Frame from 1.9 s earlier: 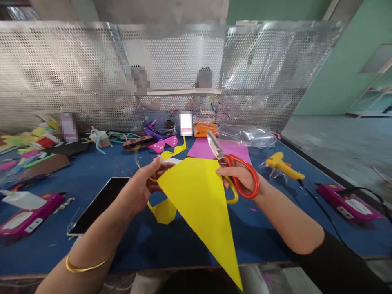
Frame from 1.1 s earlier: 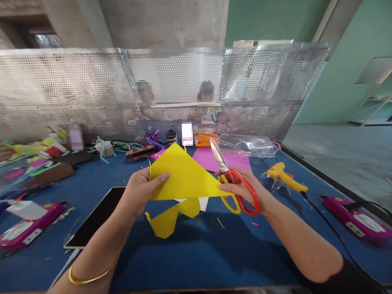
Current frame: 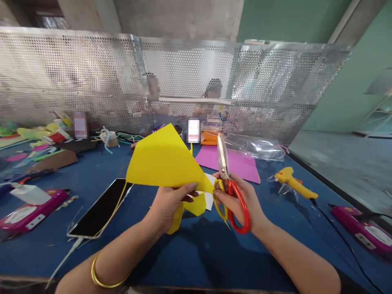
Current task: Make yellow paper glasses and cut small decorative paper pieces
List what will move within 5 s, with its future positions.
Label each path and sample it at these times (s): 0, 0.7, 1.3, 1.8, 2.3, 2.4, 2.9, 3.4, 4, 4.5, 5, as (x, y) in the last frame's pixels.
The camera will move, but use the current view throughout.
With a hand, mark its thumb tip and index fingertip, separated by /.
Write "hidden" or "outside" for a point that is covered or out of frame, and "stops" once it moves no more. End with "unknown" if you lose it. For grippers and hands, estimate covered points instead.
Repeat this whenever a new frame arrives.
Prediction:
scissors with red and yellow handles: (227, 184) (224, 197) (217, 203) stops
large yellow paper sheet: (164, 161) (129, 158) (129, 159) (136, 161) (135, 159) (135, 159) (140, 160) (138, 159) (136, 157) (136, 157) (139, 155)
left hand: (200, 185)/(197, 183) (184, 173)/(180, 171) (184, 174)/(183, 173) (187, 178)/(185, 175) stops
right hand: (211, 191)/(214, 179) (215, 208)/(213, 187) (207, 213)/(209, 190) (206, 216)/(208, 189) (206, 215)/(208, 192) (205, 216)/(207, 193) (205, 216)/(205, 195) (204, 214)/(206, 195) (207, 211)/(207, 193) stops

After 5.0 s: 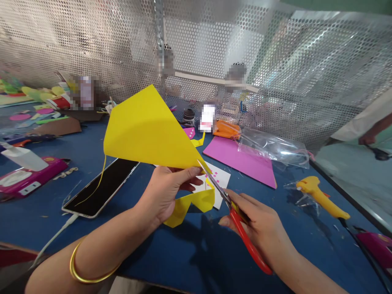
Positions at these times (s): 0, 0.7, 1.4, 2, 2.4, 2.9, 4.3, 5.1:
large yellow paper sheet: (146, 132) (148, 129) (166, 137) (161, 137) (162, 137) (158, 134) (161, 135) (162, 133)
left hand: (204, 169)/(200, 167) (202, 163)/(199, 165) (202, 163)/(198, 168) (200, 161)/(197, 166) (203, 165)/(201, 170) (204, 165)/(201, 170) (202, 165)/(198, 162) (205, 168)/(201, 165)
right hand: (220, 214)/(219, 192) (219, 216)/(219, 192) (218, 223)/(221, 190) (220, 220)/(221, 193) (220, 216)/(218, 194) (219, 217)/(215, 199) (217, 220)/(213, 197) (216, 221)/(212, 196)

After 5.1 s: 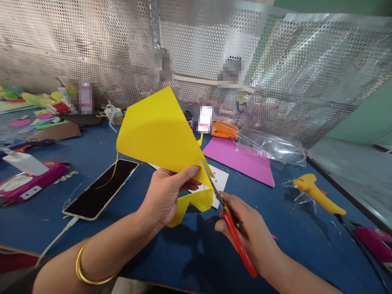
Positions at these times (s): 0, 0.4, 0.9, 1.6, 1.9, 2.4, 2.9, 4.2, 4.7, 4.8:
scissors with red and yellow handles: (225, 211) (226, 210) (226, 212) (227, 211) (227, 211) (226, 211) (228, 211) (232, 207) (249, 202) (252, 202)
large yellow paper sheet: (159, 136) (162, 137) (161, 137) (164, 140) (169, 144) (168, 142) (175, 147) (183, 153) (196, 147) (197, 149)
left hand: (202, 168)/(198, 165) (203, 169)/(199, 167) (192, 157)/(186, 152) (195, 161)/(191, 157) (198, 164)/(193, 158) (201, 165)/(195, 158) (205, 170)/(200, 166) (211, 177)/(206, 171) (208, 205)/(196, 231) (192, 204)/(177, 221)
right hand: (213, 219)/(210, 196) (212, 217)/(209, 194) (213, 219)/(211, 198) (212, 221)/(211, 194) (211, 220)/(211, 194) (214, 217)/(211, 194) (214, 215)/(212, 195) (216, 214)/(214, 197) (232, 204)/(227, 194) (233, 204)/(228, 193)

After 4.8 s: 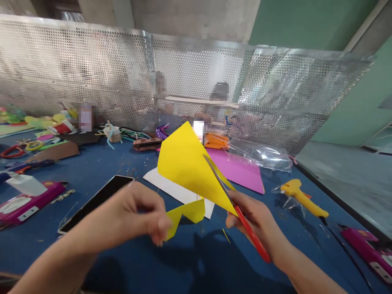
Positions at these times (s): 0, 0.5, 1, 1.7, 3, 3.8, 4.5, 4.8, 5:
scissors with red and yellow handles: (236, 209) (229, 210) (230, 213) (225, 211) (224, 213) stops
large yellow paper sheet: (187, 163) (180, 180) (180, 185) (180, 187) (181, 191) (183, 192) (184, 201) stops
left hand: (178, 212)/(167, 229) (178, 162)/(178, 159) (183, 169)/(182, 166) (185, 171)/(183, 169) (187, 176)/(186, 172) (188, 172)/(187, 170) (192, 177)/(190, 176) (193, 176)/(190, 176) (192, 173)/(190, 175)
right hand: (219, 212)/(216, 202) (217, 218)/(216, 216) (215, 218)/(212, 203) (219, 215)/(213, 201) (217, 219)/(211, 199) (224, 213)/(212, 201) stops

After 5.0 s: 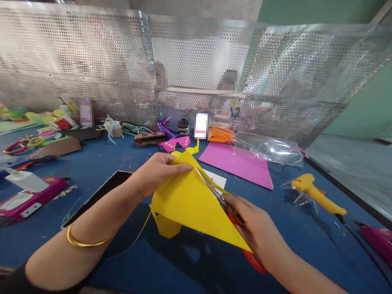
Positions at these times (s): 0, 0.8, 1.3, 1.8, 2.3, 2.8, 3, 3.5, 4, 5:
scissors with red and yellow handles: (230, 212) (229, 212) (229, 212) (230, 213) (229, 213) (230, 214) (238, 202) (238, 190) (253, 182) (269, 174)
large yellow paper sheet: (188, 198) (193, 210) (194, 216) (195, 211) (197, 218) (197, 225) (199, 216) (68, 126) (64, 165) (64, 165)
narrow yellow paper strip: hidden hidden hidden hidden hidden hidden (223, 194) (223, 194) (231, 200) (233, 162)
left hand: (197, 168)/(194, 171) (200, 174)/(198, 176) (202, 178)/(201, 179) (202, 170)/(201, 175) (207, 176)/(203, 181) (207, 179)/(205, 184) (202, 173)/(202, 176) (116, 119)/(134, 127) (218, 186)/(221, 186) (227, 162)/(228, 167)
right hand: (228, 216)/(217, 199) (225, 214)/(217, 197) (224, 214)/(216, 199) (227, 213)/(216, 198) (225, 214)/(216, 205) (224, 214)/(216, 203) (227, 203)/(224, 193) (228, 195)/(226, 186) (240, 180)/(237, 176) (251, 170)/(252, 167)

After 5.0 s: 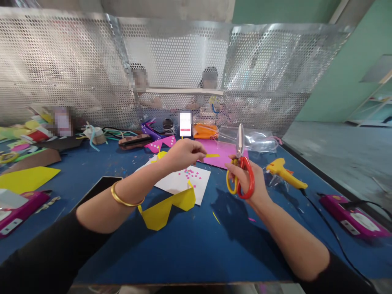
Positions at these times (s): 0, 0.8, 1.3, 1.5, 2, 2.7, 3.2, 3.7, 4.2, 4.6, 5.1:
scissors with red and yellow handles: (241, 163) (243, 161) (248, 159) (252, 158) (252, 162) (233, 173) (233, 169) (226, 178) (222, 176) stops
narrow yellow paper strip: (208, 156) (211, 169) (203, 161) (203, 152) (210, 155) (187, 154) (180, 147) (168, 136) (169, 137) (173, 139) (175, 140)
left hand: (205, 157)/(206, 161) (196, 173)/(198, 175) (177, 158)/(176, 158) (173, 138)/(171, 138) (206, 163)/(206, 167) (213, 172)/(209, 175) (208, 166)/(204, 168) (201, 157)/(198, 160) (198, 158)/(197, 161) stops
right hand: (225, 161)/(228, 159) (227, 165)/(228, 157) (233, 161)/(235, 153) (236, 159)/(238, 151) (235, 163)/(239, 153) (218, 179)/(219, 166) (218, 175)/(220, 165) (214, 185)/(215, 167) (212, 188)/(216, 167) stops

